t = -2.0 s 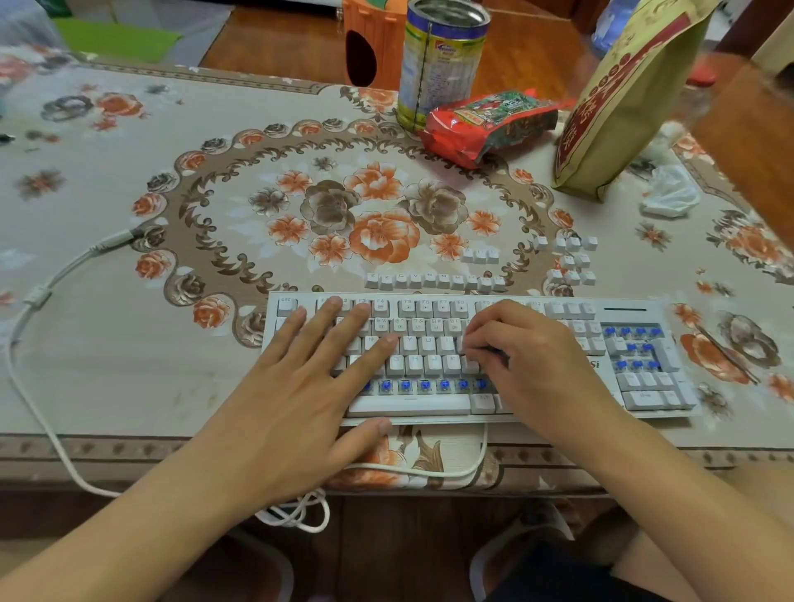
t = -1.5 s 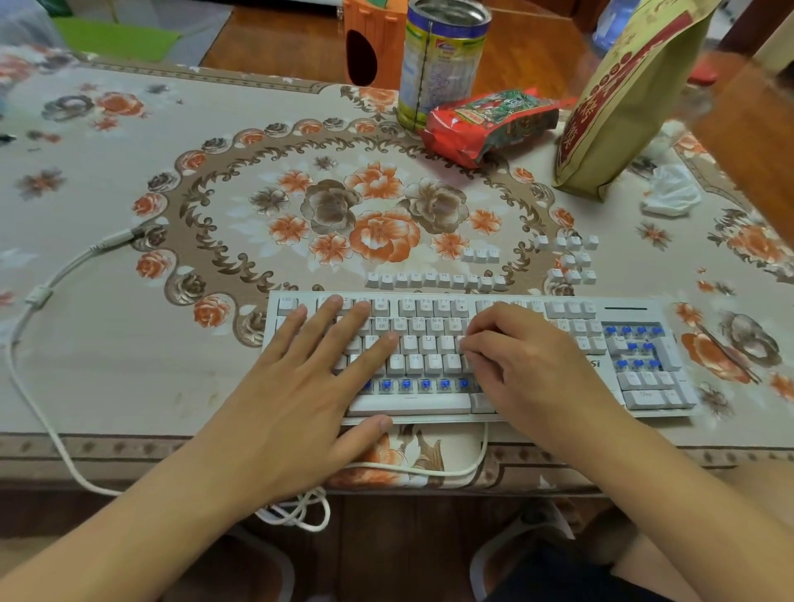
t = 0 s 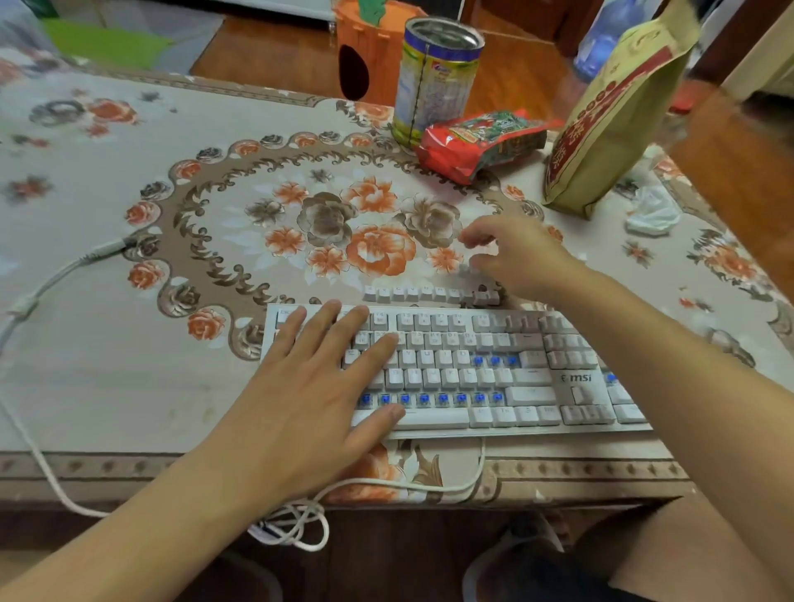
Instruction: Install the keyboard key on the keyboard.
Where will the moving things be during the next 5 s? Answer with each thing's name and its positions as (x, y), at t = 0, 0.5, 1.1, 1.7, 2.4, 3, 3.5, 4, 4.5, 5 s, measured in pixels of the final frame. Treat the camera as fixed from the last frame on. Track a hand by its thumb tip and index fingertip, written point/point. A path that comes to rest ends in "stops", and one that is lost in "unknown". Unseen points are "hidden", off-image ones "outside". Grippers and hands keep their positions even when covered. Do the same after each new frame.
white keycap: (464, 268) (450, 265) (507, 333) (482, 358) stops
white keycap: (477, 270) (477, 270) (477, 270) (477, 270) (477, 270) (477, 270) (477, 270) (461, 249) (551, 308) (538, 330)
left hand: (397, 400)/(385, 339) (392, 399)/(382, 340) (399, 397)/(388, 338) (389, 396)/(383, 341) (386, 400)/(383, 340) (386, 395)/(383, 346) (384, 394)/(383, 346) (382, 392)/(382, 344) (407, 415)/(404, 353) (468, 413)/(464, 349)
right hand: (473, 256)/(460, 238) (458, 264)/(446, 267) (506, 345)/(493, 316) (488, 365)/(484, 365) (493, 376)/(480, 368) (498, 356)/(465, 360) (492, 258)/(475, 252) (464, 245)/(450, 246) (541, 319)/(543, 292) (526, 340)/(524, 320)

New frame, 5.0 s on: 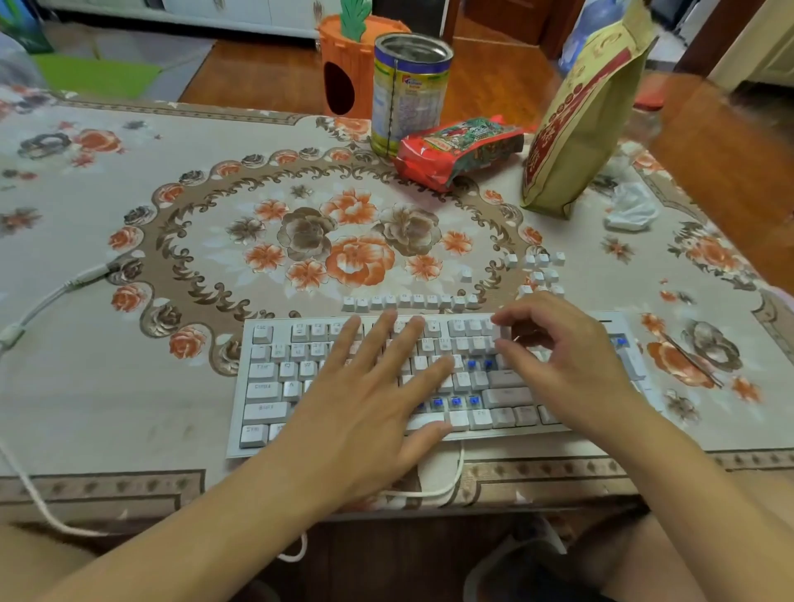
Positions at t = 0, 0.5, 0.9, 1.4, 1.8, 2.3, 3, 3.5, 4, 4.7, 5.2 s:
white keycap: (504, 333) (490, 360) (471, 361) stops
white keycap: (466, 276) (466, 276) (466, 276) (466, 276) (466, 276) (466, 276) (461, 275) (460, 268) (492, 364) stops
left hand: (443, 418)/(440, 355) (321, 435)/(320, 369) (358, 429)/(351, 364) (351, 432)/(346, 366) (352, 432)/(346, 366) (364, 403)/(356, 347) (362, 406)/(357, 353) (387, 408)/(385, 351) (472, 420)/(468, 359) (452, 427)/(450, 360) (448, 439)/(448, 363)
right hand: (498, 343)/(493, 324) (493, 372)/(492, 358) (479, 373)/(474, 370) (496, 375)/(475, 368) (498, 365)/(472, 368) (494, 266)/(472, 264) (467, 272)/(457, 265) (460, 268)/(448, 261) (496, 372)/(497, 370) (500, 369)/(490, 366) (515, 381)/(490, 375)

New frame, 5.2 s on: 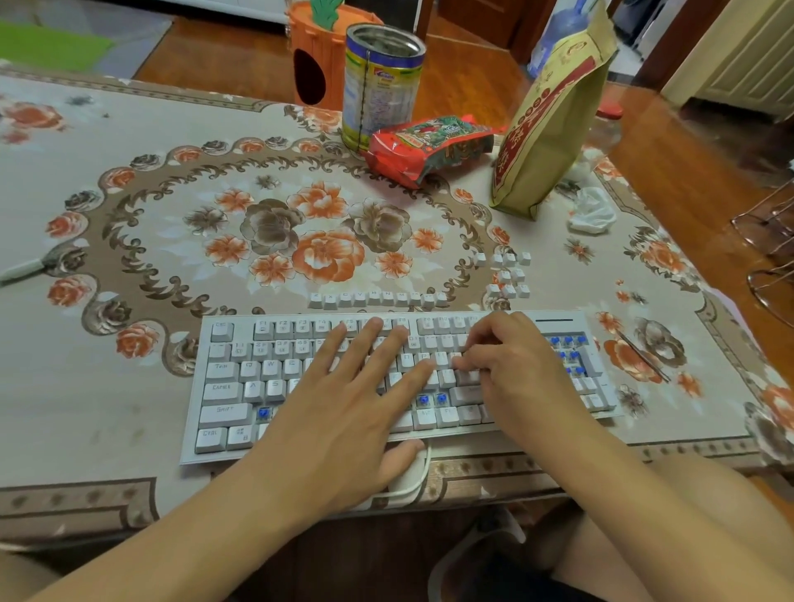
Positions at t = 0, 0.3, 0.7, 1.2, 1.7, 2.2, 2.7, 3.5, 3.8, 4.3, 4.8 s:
white keycap: (315, 300) (315, 300) (315, 300) (315, 300) (312, 296) (317, 325) (299, 396) (255, 413) stops
left hand: (416, 436)/(417, 360) (412, 440)/(413, 363) (381, 446)/(381, 346) (323, 456)/(324, 347) (240, 461)/(238, 364) (253, 463)/(263, 372) (227, 461)/(230, 384) (226, 461)/(225, 376) (225, 463)/(227, 376) (222, 463)/(225, 374) (225, 463)/(220, 369)
right hand: (483, 378)/(458, 372) (471, 368)/(453, 365) (520, 315)/(488, 310) (399, 283)/(380, 282) (316, 297)/(308, 293) (319, 329)/(302, 315) (297, 399)/(293, 395) (260, 417)/(259, 416) (269, 430)/(261, 417) (261, 440)/(245, 414) (251, 441)/(236, 406)

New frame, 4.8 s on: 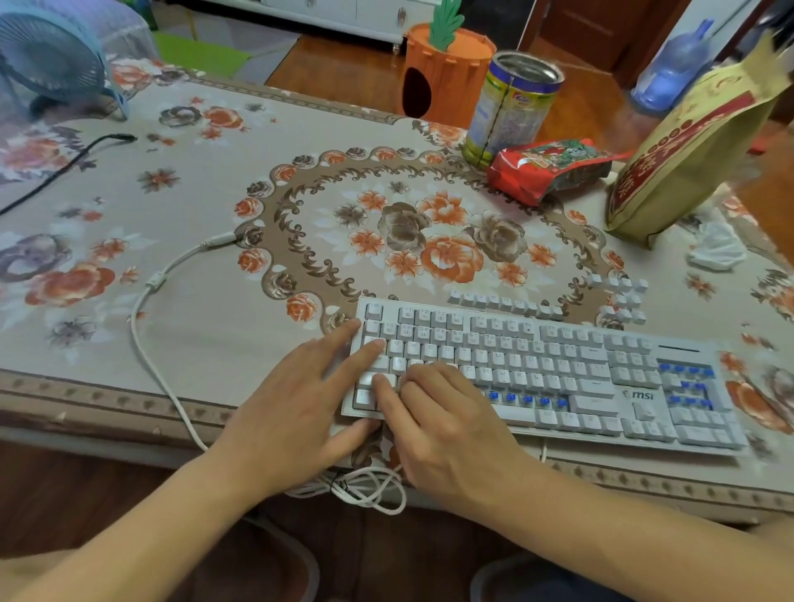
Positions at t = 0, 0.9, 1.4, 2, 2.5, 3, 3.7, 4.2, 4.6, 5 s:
white keycap: (455, 297) (449, 294) (457, 248) (442, 387) (422, 383) stops
white keycap: (469, 299) (469, 299) (469, 299) (469, 299) (469, 299) (469, 299) (469, 299) (465, 296) (462, 269) (456, 340)
right hand: (404, 405)/(390, 374) (447, 297)/(440, 290) (455, 252)/(447, 250) (445, 396)/(441, 385) (429, 385)/(426, 386) (425, 394)/(426, 396) (498, 311)/(485, 318) (460, 302)/(460, 291) (460, 272)/(456, 270) (458, 348)/(443, 335)

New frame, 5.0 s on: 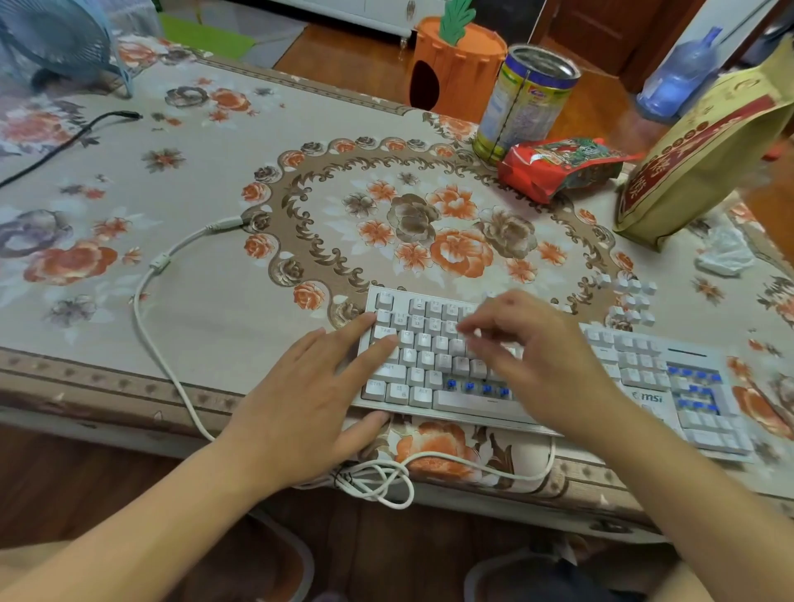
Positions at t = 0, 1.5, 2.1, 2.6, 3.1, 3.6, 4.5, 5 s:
white keycap: (468, 334) (451, 384) (452, 381) (452, 381) (452, 381) (452, 381) (452, 381) hidden
white keycap: (492, 297) (492, 297) (492, 297) (487, 295) (509, 289) (476, 385) (471, 385) (478, 384)
left hand: (384, 410)/(386, 337) (394, 405)/(384, 335) (398, 387)/(389, 325) (408, 420)/(418, 359) (417, 423)/(427, 372) (425, 434)/(429, 371) (435, 435)/(439, 376) (451, 434)/(455, 377)
right hand: (471, 341)/(456, 328) (450, 390)/(449, 395) (525, 288)/(513, 278) (486, 293)/(479, 291) (505, 290)/(493, 282) (475, 393)/(479, 390) (503, 395)/(479, 385) (510, 403)/(470, 383)

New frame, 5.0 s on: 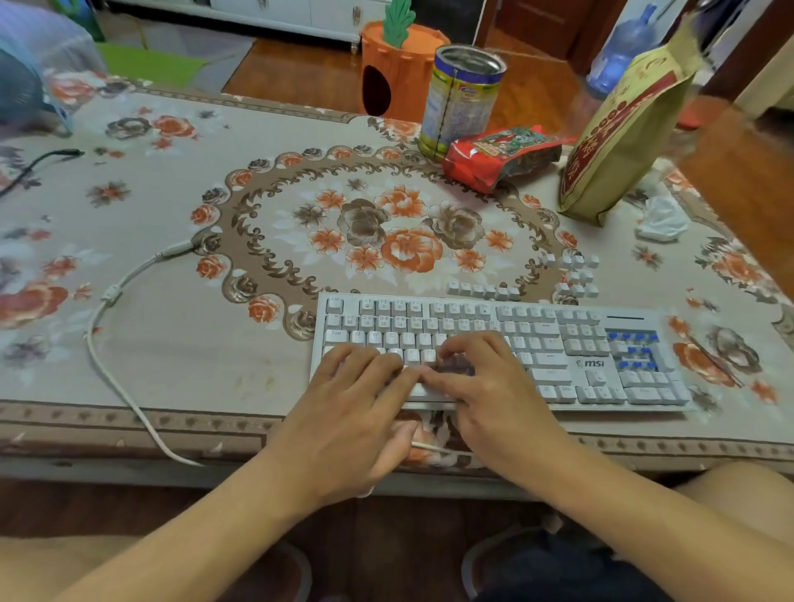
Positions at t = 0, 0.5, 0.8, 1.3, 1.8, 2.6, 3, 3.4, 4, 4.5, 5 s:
white keycap: (454, 287) (454, 287) (450, 283) (452, 343) (435, 372) (433, 368) (437, 364) (437, 364) (437, 364) (437, 364) hidden
white keycap: (466, 288) (466, 288) (466, 288) (466, 288) (466, 288) (466, 288) (466, 288) (463, 287) (483, 287) (448, 353) (446, 351)
left hand: (406, 422)/(407, 367) (417, 417)/(418, 367) (412, 415)/(412, 369) (408, 413)/(407, 363) (383, 418)/(389, 376) (389, 419)/(396, 376) (389, 419)/(396, 375) (382, 417)/(398, 381) (367, 382)/(383, 341) (381, 397)/(386, 344) (416, 388)/(418, 340)
right hand: (457, 385)/(422, 371) (474, 278)/(460, 273) (451, 285)/(444, 281) (454, 353)/(445, 336) (441, 381)/(439, 374) (458, 371)/(444, 386) (470, 361)/(447, 366) (461, 288)/(456, 280) (483, 290)/(469, 280) (452, 359)/(451, 354) (454, 356)/(452, 352)

